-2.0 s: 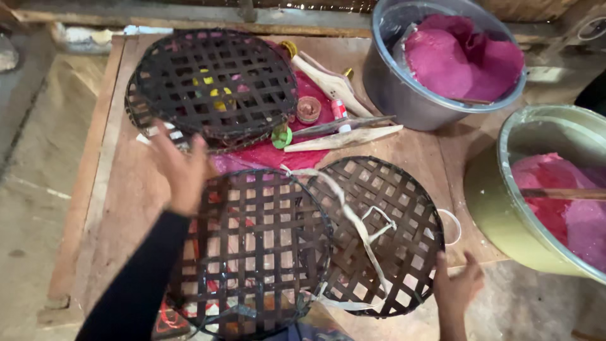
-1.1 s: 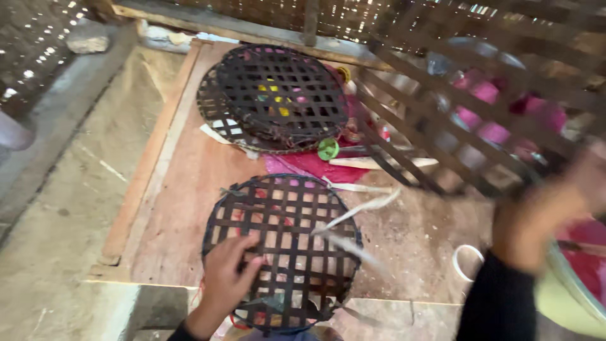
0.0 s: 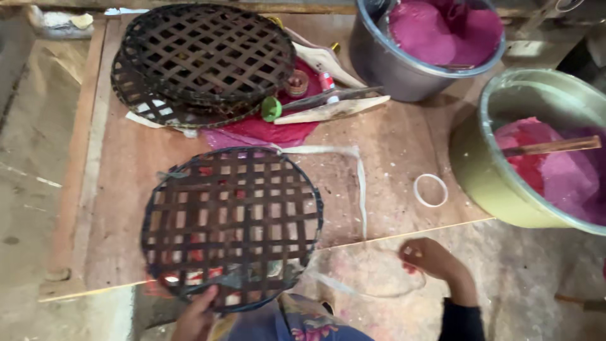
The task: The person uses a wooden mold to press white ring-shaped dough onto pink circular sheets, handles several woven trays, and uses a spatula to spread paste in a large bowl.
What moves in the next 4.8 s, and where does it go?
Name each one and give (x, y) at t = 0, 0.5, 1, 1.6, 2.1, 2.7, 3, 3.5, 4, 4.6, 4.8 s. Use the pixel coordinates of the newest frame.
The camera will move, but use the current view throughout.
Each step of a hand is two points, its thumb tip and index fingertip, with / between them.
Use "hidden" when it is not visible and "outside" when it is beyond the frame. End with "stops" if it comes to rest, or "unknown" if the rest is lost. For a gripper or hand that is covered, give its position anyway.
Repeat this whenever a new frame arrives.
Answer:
woven tray with red and white strings: (232, 228) (238, 192) (370, 203) (324, 219) (355, 200) (402, 196) (401, 206) (398, 222) (352, 183) (356, 189) (359, 191)
white plastic ring: (431, 190) (428, 182) (475, 228) (533, 286) (381, 279) (430, 274) (434, 290) (407, 268) (386, 252) (399, 259) (397, 251)
left hand: (213, 286)/(217, 277) (199, 318)/(201, 295) (315, 309)/(326, 284) (305, 274)/(314, 272) (337, 246)/(344, 251) (250, 284)/(240, 276) (366, 309)/(366, 294) (244, 189)/(240, 182) (103, 200)/(104, 192) (122, 183)/(122, 173) (220, 183)/(212, 158)
right hand: (400, 252)/(400, 253) (422, 197)/(425, 190) (424, 275)/(413, 266) (553, 284)/(556, 280) (400, 257)/(388, 258) (462, 253)/(448, 249) (469, 265)/(452, 260) (462, 271)/(450, 262) (395, 219)/(392, 233) (405, 224)/(406, 247) (415, 227)/(401, 235)

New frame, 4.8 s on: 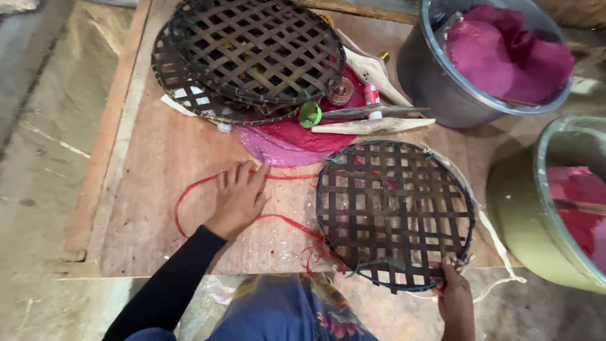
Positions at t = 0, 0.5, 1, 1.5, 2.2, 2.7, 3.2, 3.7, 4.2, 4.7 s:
round woven bamboo tray: (258, 49) (258, 49) (258, 49) (258, 49) (258, 49) (251, 35) (243, 20) stops
woven tray with red and white strings: (395, 216) (377, 239) (372, 222) (374, 197) stops
stack of dark woven trays: (237, 71) (237, 71) (237, 71) (237, 71) (237, 71) (235, 56) (223, 43) stops
white plastic ring: (423, 282) (416, 293) (409, 303) (403, 277) (236, 196) (221, 183) (240, 207) stops
yellow plastic mold cup: (326, 21) (326, 21) (326, 21) (326, 21) (326, 21) (326, 21) (326, 21) (326, 21) (326, 21) (295, 2)
wooden dough press with red can barrel: (374, 116) (374, 116) (374, 116) (374, 116) (374, 116) (374, 116) (374, 116) (373, 107) (361, 113) (361, 113)
left hand: (265, 191)/(260, 165) (188, 142)/(190, 132) (149, 159)/(139, 150) (283, 232)/(285, 215) (235, 213)/(235, 196) (208, 161)/(210, 144) (255, 151)/(254, 131) (280, 127)/(280, 109) (286, 143)/(288, 124) (281, 142)/(284, 132)
right hand: (447, 262)/(431, 267) (449, 269)/(432, 269) (437, 265)/(423, 288) (419, 309)/(409, 287) (270, 200)/(258, 187) (278, 109)/(272, 107) (264, 106)/(258, 102) (348, 90)/(355, 76) (350, 24)/(350, 28) (307, 6)/outside

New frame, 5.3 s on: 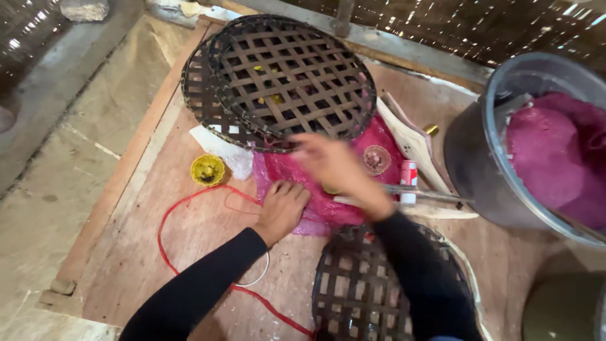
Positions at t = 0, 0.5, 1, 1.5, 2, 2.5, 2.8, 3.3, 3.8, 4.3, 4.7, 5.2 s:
round woven bamboo tray: (294, 78) (294, 78) (294, 78) (288, 92) (311, 92) stops
stack of dark woven trays: (270, 95) (270, 95) (270, 95) (264, 105) (282, 105) stops
dark pink round mesh sheet: (327, 185) (327, 185) (334, 180) (323, 204) (377, 294) (406, 312) (414, 327) (413, 323) (416, 319) stops
green plastic mold: (350, 175) (357, 174) (366, 173) (361, 207) (379, 244) (365, 215) (357, 198) stops
nested pink, green and brown molds: (375, 159) (384, 160) (400, 168) (392, 198) (378, 210) (384, 175) (372, 169) stops
wooden dough press with red can barrel: (408, 196) (414, 197) (417, 202) (423, 221) (439, 223) (466, 233) (466, 233) (466, 233) (466, 233) (441, 219) (435, 216) (430, 210)
left hand: (304, 201)/(307, 192) (315, 215)/(319, 193) (319, 193)/(326, 179) (298, 165)/(317, 140) (364, 284)/(375, 261) (374, 217)/(381, 211) (375, 281)/(386, 256) (362, 265)/(370, 237) (353, 290)/(340, 253) (344, 285)/(335, 259) stops
right hand: (297, 163)/(295, 142) (364, 195)/(354, 180) (338, 228)/(338, 218) (380, 263)/(376, 251) outside outside outside outside (491, 297)/(492, 280) (449, 228)/(463, 200) (446, 230)/(462, 201) (442, 231)/(461, 208)

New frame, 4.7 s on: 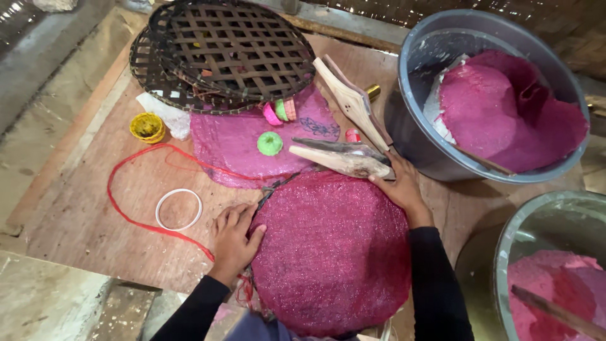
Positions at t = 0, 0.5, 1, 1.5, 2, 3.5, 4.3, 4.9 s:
wooden dough press with red can barrel: (346, 157) (341, 153) (282, 161) (237, 183) stops
wooden press handle with gold barrel: (362, 97) (362, 97) (362, 97) (356, 96) (363, 117) (308, 260) (296, 194) (311, 190)
wooden press plunger with pale handle: (352, 104) (352, 104) (352, 104) (346, 102) (359, 113) (597, 238) (298, 123) (304, 128)
wooden-handled spatula: (484, 161) (484, 161) (484, 161) (484, 161) (484, 161) (484, 161) (433, 139) (512, 133)
left hand: (264, 227)/(254, 204) (261, 229)/(252, 205) (261, 231)/(252, 206) (262, 233)/(253, 211) (271, 229)/(249, 198) (321, 306)/(341, 262) (297, 169)/(282, 141) (307, 167)/(291, 142)
right hand: (371, 178)/(386, 150) (365, 178)/(383, 155) (321, 182)/(336, 151) (353, 132)/(374, 108) (364, 157)/(370, 144) outside (443, 145)/(444, 140) (450, 130)/(454, 132)

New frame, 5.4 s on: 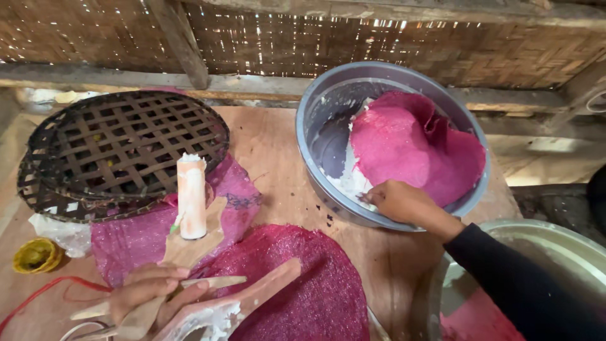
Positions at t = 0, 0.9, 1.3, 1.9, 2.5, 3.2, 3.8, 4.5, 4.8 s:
wooden dough press with red can barrel: (156, 298) (156, 298) (156, 298) (156, 298) (156, 298) (156, 298) (156, 298) (170, 305) (176, 298)
wooden press handle with gold barrel: (210, 320) (245, 274) (246, 259) (207, 236) (94, 304) outside outside (335, 283) (350, 293)
wooden press plunger with pale handle: (192, 239) (196, 213) (167, 200) (124, 208) outside outside outside (389, 309) (407, 321)
wooden-handled spatula: (374, 198) (425, 273) outside (329, 316) (404, 189) stops
left hand: (207, 287)/(169, 278) (253, 264)/(230, 241) (255, 240)/(228, 237) (237, 246)/(204, 226) (164, 265)/(180, 240) outside/(245, 327) outside (183, 336)/(165, 325) (189, 318)/(177, 310)
right hand: (372, 196)/(367, 197) (392, 293)/(386, 260) outside/(323, 323) (324, 324)/(328, 305) (296, 270)/(229, 326) outside/(377, 296) outside outside/(330, 319) outside/(345, 318)

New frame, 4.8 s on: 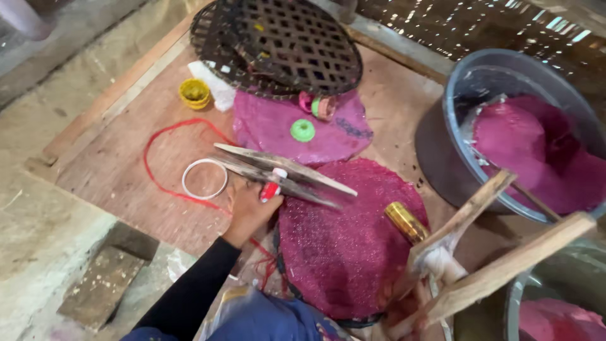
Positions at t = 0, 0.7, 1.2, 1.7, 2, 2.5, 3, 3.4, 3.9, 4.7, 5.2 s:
white plastic ring: (205, 179) (205, 179) (204, 183) (311, 240) (313, 245) stops
wooden dough press with red can barrel: (277, 180) (349, 126) stops
wooden press handle with gold barrel: (426, 244) (450, 270) (407, 242) (404, 252) (371, 250) (329, 244) (322, 239) (314, 234) (330, 243) (316, 239) (326, 221)
wooden press plunger with pale handle: (473, 284) (489, 303) (457, 271) (447, 282) (412, 268) (367, 239) (356, 235) (345, 233) (361, 243) (342, 237) (357, 228)
left hand: (282, 199)/(271, 190) (346, 147)/(325, 125) (222, 197)/(218, 190) (289, 256)/(301, 252) (313, 204)/(299, 144) (256, 141)/(329, 149) (272, 155)/(287, 174) (267, 153)/(279, 174) (289, 167)/(294, 185) (275, 163)/(282, 179) (284, 135)/(315, 151)
right hand: (429, 320)/(403, 265) (439, 319)/(411, 266) (420, 319)/(388, 267) (411, 332)/(398, 286) (402, 331)/(386, 299) (409, 280)/(382, 293) (392, 263)/(383, 280) (375, 263)/(372, 276) (387, 269)/(392, 291) (366, 264)/(382, 295) (375, 264)/(381, 264)

